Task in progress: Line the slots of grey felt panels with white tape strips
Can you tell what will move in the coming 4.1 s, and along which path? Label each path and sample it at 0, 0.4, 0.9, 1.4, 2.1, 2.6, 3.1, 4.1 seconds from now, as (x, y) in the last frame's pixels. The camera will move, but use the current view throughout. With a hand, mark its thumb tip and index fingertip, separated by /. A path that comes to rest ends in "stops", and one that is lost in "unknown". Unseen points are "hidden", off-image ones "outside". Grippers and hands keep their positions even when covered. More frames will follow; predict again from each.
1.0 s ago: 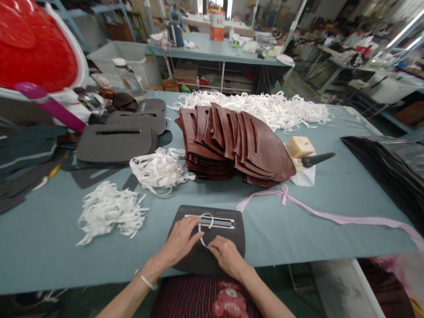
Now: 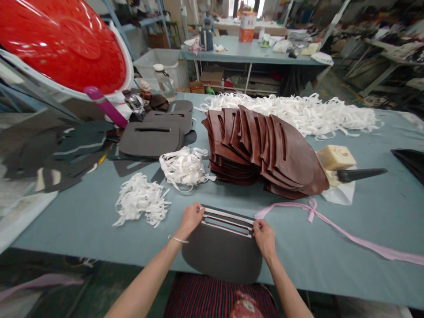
white tape strip: (228, 217) (232, 214) (235, 211) (232, 208) (223, 220) stops
left hand: (205, 208)/(202, 211) (204, 208)/(202, 211) (204, 208)/(202, 212) (213, 219)/(217, 210) (200, 210)/(207, 200) (204, 212)/(208, 207) (205, 212)/(210, 208) (219, 227)/(220, 216)
right hand: (256, 223)/(253, 225) (257, 223)/(254, 225) (257, 223)/(255, 225) (246, 224)/(241, 214) (214, 207)/(209, 206) (217, 216)/(213, 212) (235, 216)/(233, 215) (220, 212)/(222, 209)

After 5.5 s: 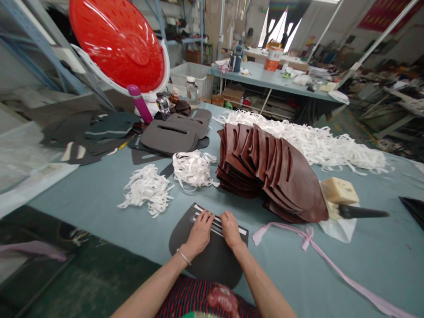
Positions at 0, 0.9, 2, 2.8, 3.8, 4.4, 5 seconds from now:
grey slotted felt panel with brown leather backing: (209, 246) (209, 246) (209, 246) (209, 246) (209, 246) (209, 246) (212, 256)
left hand: (207, 227)/(215, 216) (217, 229)/(224, 221) (227, 234)/(234, 227) (209, 228)/(221, 219) (214, 229)/(223, 219) (218, 221)/(218, 219) (219, 232)/(221, 236)
right hand: (224, 221)/(220, 220) (234, 230)/(230, 228) (246, 238)/(242, 240) (227, 223)/(226, 223) (226, 231)/(222, 224) (243, 244)/(240, 238) (246, 253)/(242, 250)

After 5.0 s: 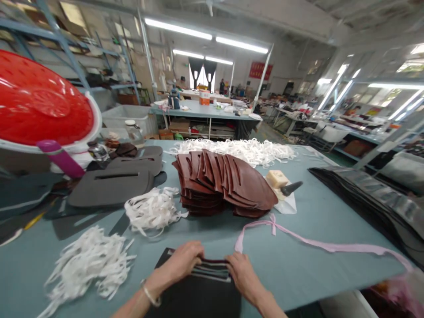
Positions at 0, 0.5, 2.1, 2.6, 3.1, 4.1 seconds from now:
grey slotted felt panel with brown leather backing: (197, 290) (322, 182) (274, 176) (285, 171) stops
left hand: (199, 259)/(202, 263) (285, 164)/(297, 161) unknown
right hand: (230, 266)/(226, 265) (293, 220)/(290, 194) (262, 180)/(265, 180) (264, 183)/(268, 183) (269, 182)/(270, 182) (268, 181)/(269, 180)

